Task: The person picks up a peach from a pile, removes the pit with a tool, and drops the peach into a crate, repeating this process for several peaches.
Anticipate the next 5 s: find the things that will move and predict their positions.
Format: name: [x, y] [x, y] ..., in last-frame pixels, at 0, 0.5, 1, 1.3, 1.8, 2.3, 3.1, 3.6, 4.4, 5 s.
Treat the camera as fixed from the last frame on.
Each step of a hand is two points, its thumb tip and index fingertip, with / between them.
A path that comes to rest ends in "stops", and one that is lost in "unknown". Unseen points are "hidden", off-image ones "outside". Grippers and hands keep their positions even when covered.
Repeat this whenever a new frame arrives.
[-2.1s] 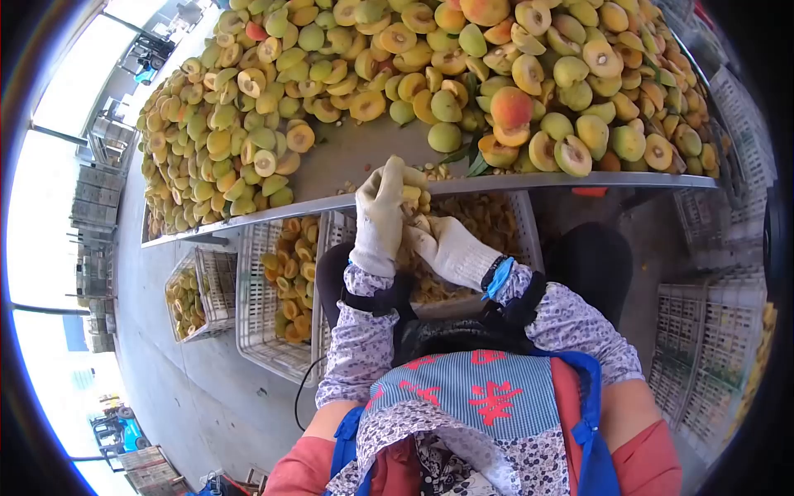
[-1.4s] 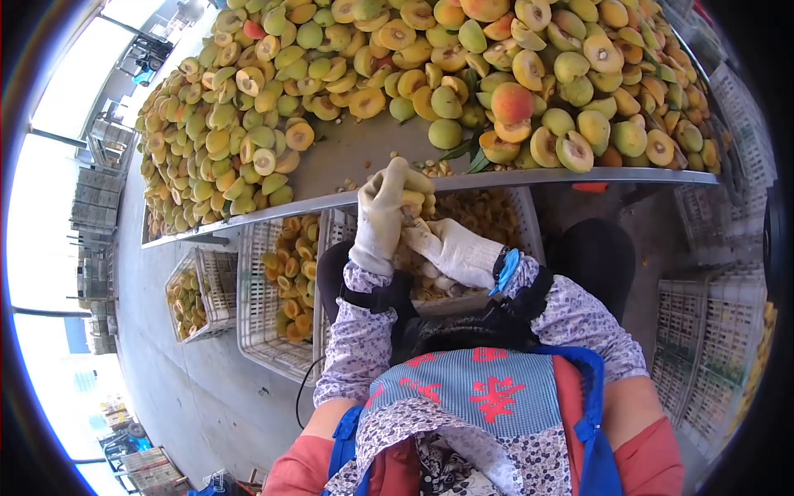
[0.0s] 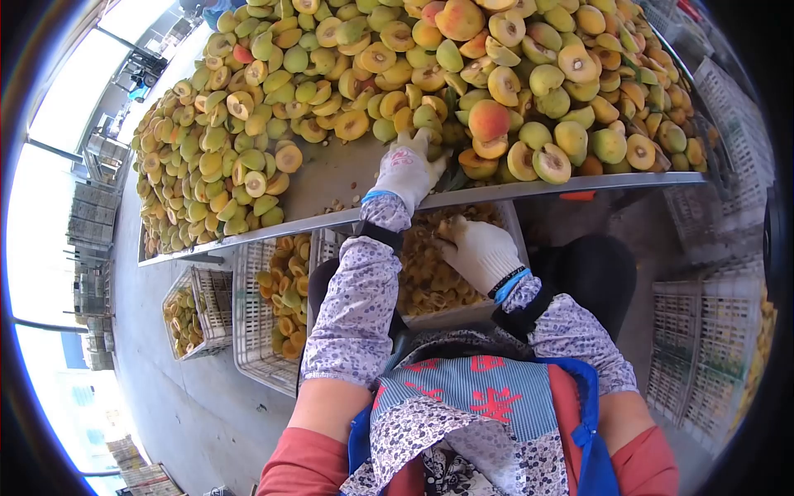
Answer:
metal pitting tool: [443, 231] [418, 201] [413, 209] [415, 203] [406, 221] [404, 227] [401, 233] [397, 242] [395, 263] [419, 209]
green-skinned peach half: [429, 144] [406, 186] [406, 200] [398, 196] [394, 216] [394, 220] [393, 223] [394, 227] [368, 228] hidden
left hand: [443, 159]/[426, 138] [377, 152]/[413, 164] [370, 169]/[412, 176] [379, 181]/[397, 166] [376, 185]/[397, 182] [368, 180]/[393, 182] [378, 180]/[402, 186] [381, 184]/[407, 195] [340, 185]/[363, 181] [352, 149]/[328, 148]
right hand: [440, 242]/[457, 234] [419, 220]/[433, 210] [408, 233]/[406, 228] [409, 228]/[410, 225] [409, 239]/[429, 232] [395, 248]/[395, 250] [394, 252]/[397, 261] [390, 256]/[391, 277] [394, 272]/[402, 269] [412, 231]/[413, 239]

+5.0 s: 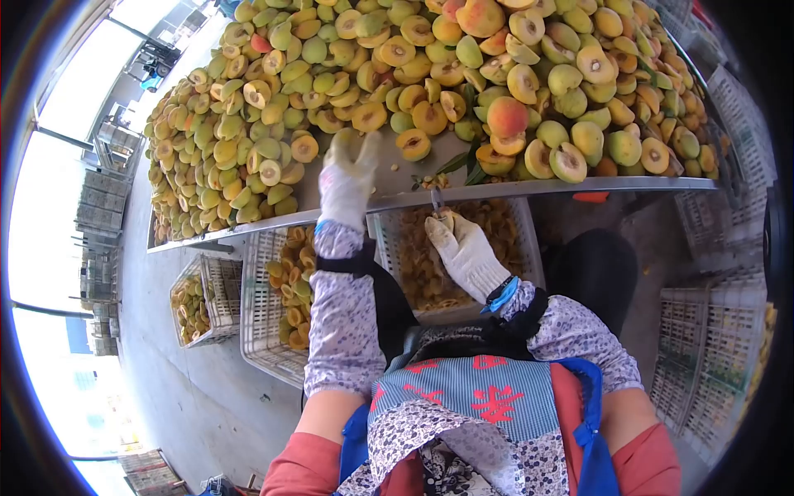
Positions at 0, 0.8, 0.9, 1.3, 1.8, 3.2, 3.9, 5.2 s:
metal pitting tool: [437, 202] [428, 201] [426, 203] [422, 219] [415, 226] [405, 238] [425, 274] [425, 204]
orange-fleshed peach half: [413, 145] [415, 193] [415, 196] [417, 207] [413, 210] [402, 224] [343, 214] hidden
left hand: [370, 140]/[346, 139] [384, 159]/[419, 167] [387, 161]/[420, 171] [398, 170]/[426, 188] [397, 174]/[425, 195] [379, 182]/[400, 207] [311, 186]/[327, 198] [394, 166]/[413, 165]
right hand: [428, 223]/[429, 232] [425, 219]/[446, 211] [425, 222]/[445, 214] [415, 238]/[420, 235] [414, 228]/[419, 261] [404, 258]/[410, 277] [421, 281]/[430, 283] [425, 226]/[438, 219]

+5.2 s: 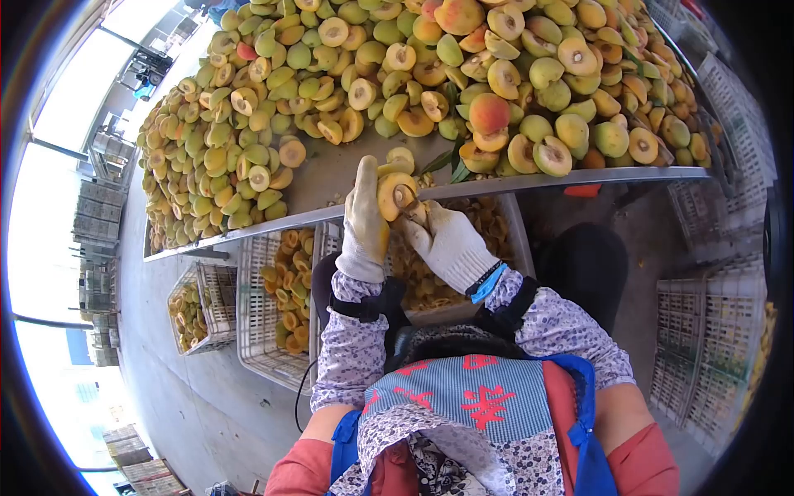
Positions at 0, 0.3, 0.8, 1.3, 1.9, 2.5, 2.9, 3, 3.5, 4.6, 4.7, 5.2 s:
metal pitting tool: [408, 203] [409, 213] [404, 209] [400, 220] [400, 222] [411, 236] [409, 236] [410, 243] [416, 259] [426, 191] [418, 199] [418, 215]
yellow peach half: [396, 196] [399, 203] [395, 200] [391, 211] [390, 213] [403, 220] [399, 219] [405, 220] [332, 224] hidden hidden hidden
small yellow-green peach half: [399, 160] [399, 160] [399, 160] [399, 160] [399, 160] [399, 160] [399, 160] [399, 160] [399, 160] [400, 188] [399, 190] [411, 204]
left hand: [374, 168]/[395, 166] [368, 168]/[405, 178] [361, 175]/[401, 170] [355, 181]/[398, 184] [355, 184]/[393, 187] [377, 185]/[416, 197] [379, 180]/[414, 197] [395, 179]/[419, 207] [298, 197]/[315, 197] [372, 163]/[404, 160] [371, 165]/[402, 163] [402, 181]/[412, 183]
right hand: [408, 225]/[422, 218] [406, 235]/[410, 234] [398, 224]/[400, 251] [393, 241]/[393, 244] [396, 244]/[400, 241] [405, 251]/[414, 247] [400, 250]/[403, 263] [400, 255]/[408, 266] [416, 271]/[429, 264] [424, 212]/[439, 207] [418, 218]/[435, 210] [411, 232]/[421, 227]

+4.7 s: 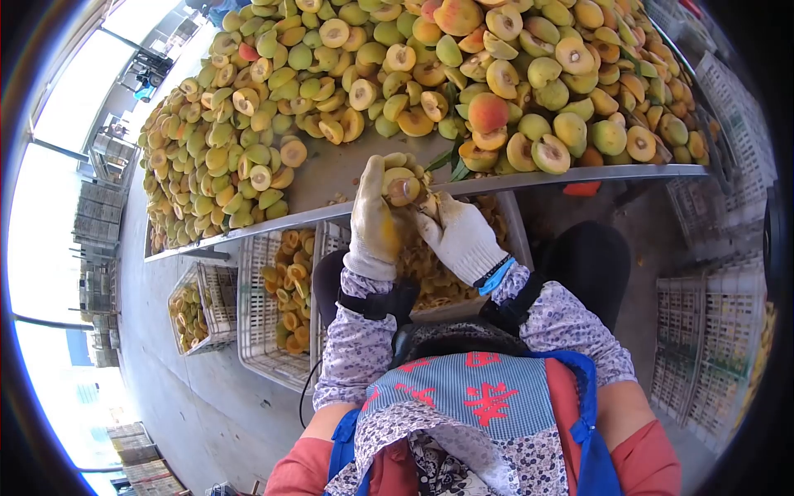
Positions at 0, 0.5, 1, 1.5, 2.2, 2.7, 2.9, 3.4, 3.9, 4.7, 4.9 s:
metal pitting tool: [418, 197] [418, 213] [416, 227] [415, 234] [404, 233] [440, 220] [429, 226] [420, 231] [411, 178] [400, 202] [399, 209]
small yellow-green peach half: [399, 187] [411, 202] [414, 210] [413, 214] [397, 222] hidden hidden hidden hidden hidden hidden
orange-fleshed peach half: hidden hidden hidden hidden hidden hidden hidden [363, 133] [378, 144] [389, 192] [391, 198]
left hand: [372, 163]/[403, 161] [403, 179]/[412, 180] [398, 179]/[413, 188] [398, 186]/[412, 195] [374, 179]/[398, 205] [276, 203]/[265, 203] [322, 142]/[303, 131] [366, 138]/[348, 119] [387, 143]/[370, 132] [363, 164]/[389, 166] [364, 165]/[390, 174]
right hand: [418, 215]/[435, 208] [411, 230]/[421, 225] [406, 239]/[410, 234] [403, 246]/[405, 244] [406, 242]/[416, 276] [440, 236]/[455, 230] [438, 234]/[453, 226] [419, 246]/[434, 235] [410, 201]/[426, 195] [396, 220]/[412, 217] [392, 226]/[406, 224]

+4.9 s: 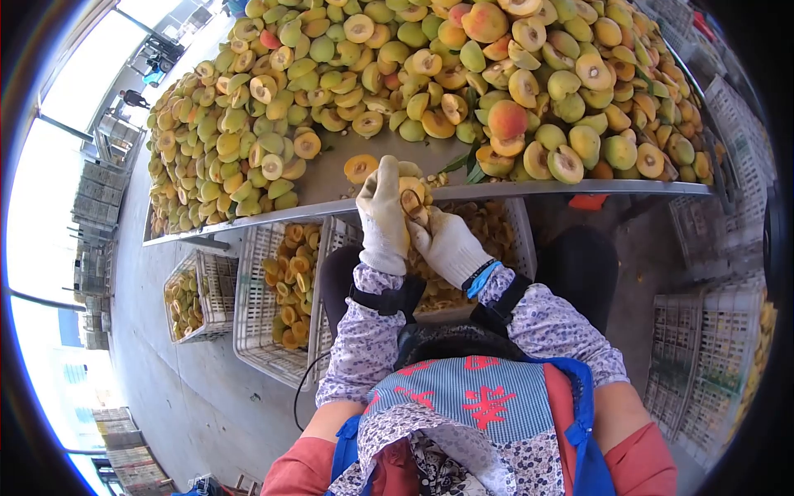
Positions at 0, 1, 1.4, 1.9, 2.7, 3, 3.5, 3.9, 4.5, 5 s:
metal pitting tool: [414, 207] [442, 247] [426, 235] [417, 195] [417, 220] [407, 222] [409, 250] [436, 237] [428, 193] [417, 200]
orange-fleshed peach half: [411, 195] [318, 217] hidden hidden hidden hidden hidden hidden hidden hidden
orange-fleshed peach half: [361, 169] [361, 169] [366, 163] [411, 186] [417, 201] [405, 209] [387, 206] hidden hidden hidden
pale yellow peach half: [367, 124] [367, 124] [367, 124] [367, 124] [367, 124] [367, 124] [367, 124] [367, 124] [383, 128] [406, 189]
left hand: [386, 160]/[411, 171] [279, 189]/[301, 188] [372, 159]/[346, 149] [387, 156]/[414, 161] [400, 166]/[425, 189] [398, 169]/[417, 200] [358, 168]/[377, 185] [295, 170]/[289, 169] [388, 117]/[387, 116] [389, 164]/[401, 166]
right hand: [408, 223]/[420, 223] [438, 254]/[444, 247] [424, 243]/[434, 232] [416, 216]/[430, 215] [410, 238]/[415, 246] [410, 231]/[418, 265] [406, 263]/[416, 261] [434, 249]/[444, 243] [428, 214]/[442, 206] [418, 217]/[433, 212]

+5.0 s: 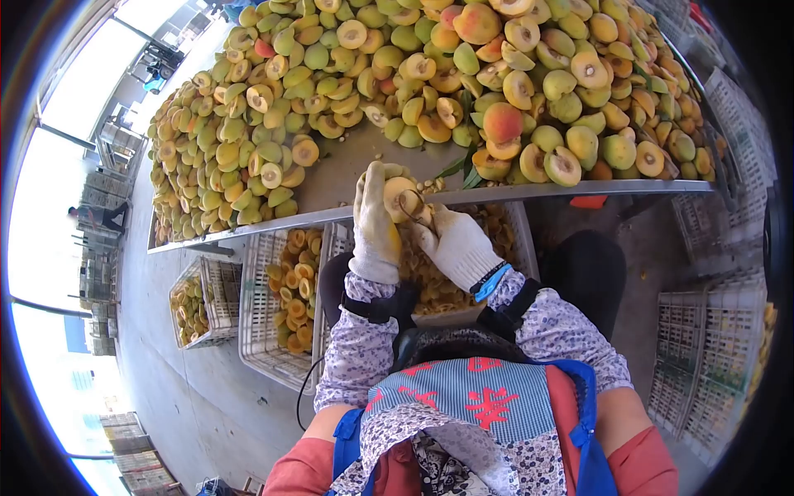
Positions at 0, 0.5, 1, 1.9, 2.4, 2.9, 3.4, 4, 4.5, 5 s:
metal pitting tool: [413, 207] [414, 217] [415, 226] [408, 235] [403, 240] [410, 237] [423, 233] [442, 253] [425, 235] [407, 197]
pale yellow peach half: [399, 198] [409, 206] [411, 214] [407, 221] [407, 223] [410, 225] [304, 240] hidden hidden hidden
green-skinned peach half: [393, 129] [393, 129] [393, 129] [393, 129] [393, 129] [393, 129] [393, 129] [393, 129] [393, 134] [394, 187]
left hand: [383, 173]/[395, 174] [384, 179]/[403, 183] [388, 184]/[403, 189] [390, 185]/[412, 203] [386, 184]/[405, 208] [388, 182]/[405, 211] [278, 208]/[302, 216] [258, 217]/[254, 221] [408, 142]/[393, 132] [362, 149]/[407, 166]
right hand: [414, 225]/[430, 219] [410, 236]/[417, 233] [412, 244]/[423, 240] [403, 247]/[409, 274] [401, 253]/[409, 267] [406, 249]/[420, 282] [418, 252]/[422, 264] [437, 261]/[447, 256] [423, 246]/[437, 239] [408, 216]/[426, 215]

